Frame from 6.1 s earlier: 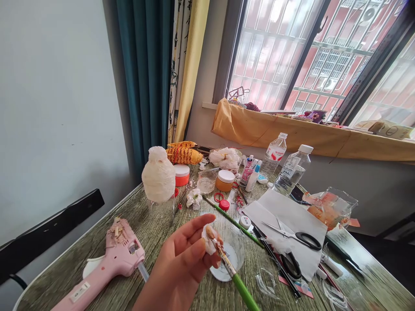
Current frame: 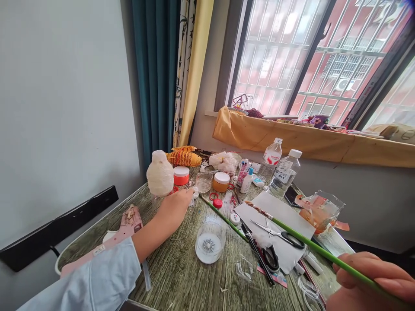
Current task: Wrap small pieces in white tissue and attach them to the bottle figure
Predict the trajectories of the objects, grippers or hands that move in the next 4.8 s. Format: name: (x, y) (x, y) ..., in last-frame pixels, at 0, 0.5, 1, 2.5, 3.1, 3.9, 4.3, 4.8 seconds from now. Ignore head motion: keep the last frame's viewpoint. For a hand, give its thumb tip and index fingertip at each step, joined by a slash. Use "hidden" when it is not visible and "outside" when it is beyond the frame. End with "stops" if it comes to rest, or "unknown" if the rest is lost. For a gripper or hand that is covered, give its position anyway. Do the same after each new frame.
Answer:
green-handled paintbrush: hidden hidden (318, 245) hidden hidden outside outside (414, 266)
left hand: (194, 206)/(194, 197) (182, 198)/(188, 191) (208, 256)/(193, 218) (236, 261)/(249, 243) (280, 264)/(274, 272) (256, 258)/(263, 259) (256, 255)/(264, 255) (264, 256)/(268, 260)

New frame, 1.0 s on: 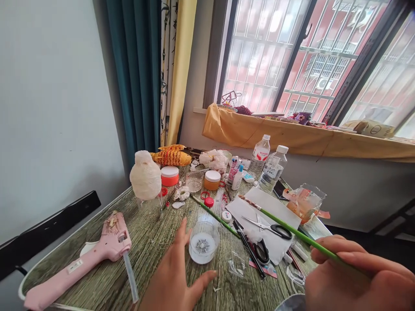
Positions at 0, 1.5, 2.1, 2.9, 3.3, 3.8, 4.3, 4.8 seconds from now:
green-handled paintbrush: (305, 238) hidden hidden (408, 269) (414, 267) (386, 250) (363, 242) (342, 235)
left hand: (200, 258)/(183, 220) (228, 261)/(241, 242) (270, 258)/(265, 265) (247, 254)/(254, 255) (248, 251)/(256, 250) (255, 251)/(259, 255) (259, 252)/(264, 254) (265, 261)/(268, 266)

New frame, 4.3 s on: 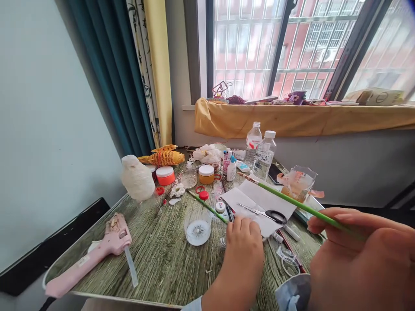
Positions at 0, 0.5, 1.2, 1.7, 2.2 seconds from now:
green-handled paintbrush: (326, 217) (307, 212) (224, 213) (203, 219) (203, 215)
left hand: (250, 236)/(256, 237) (257, 244)/(259, 248) (197, 231)/(182, 209) (199, 229)/(187, 200) (184, 238)/(179, 218)

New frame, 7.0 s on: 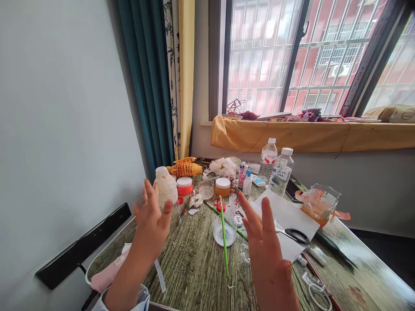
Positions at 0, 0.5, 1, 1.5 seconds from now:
left hand: (167, 198)/(145, 180) (169, 197)/(147, 181) (170, 195)/(145, 182) (159, 195)/(130, 183)
right hand: (278, 259)/(264, 198) (299, 250)/(266, 196) (296, 256)/(269, 196) (298, 250)/(273, 196)

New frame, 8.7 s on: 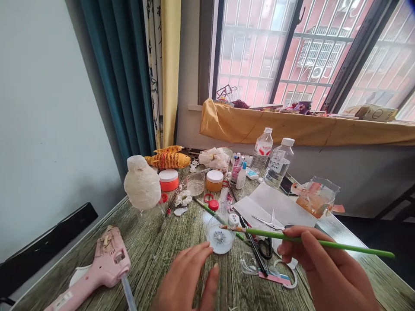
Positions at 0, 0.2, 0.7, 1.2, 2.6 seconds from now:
green-handled paintbrush: (305, 241) (297, 243) (287, 250) (293, 250) (302, 254)
left hand: (213, 267)/(211, 251) (211, 261)/(208, 255) (217, 274)/(228, 251) (216, 275)/(232, 251) (217, 275)/(233, 252)
right hand: (300, 233)/(283, 236) (289, 236)/(274, 233) (276, 244)/(266, 249) (286, 239)/(276, 246) (290, 239)/(278, 249)

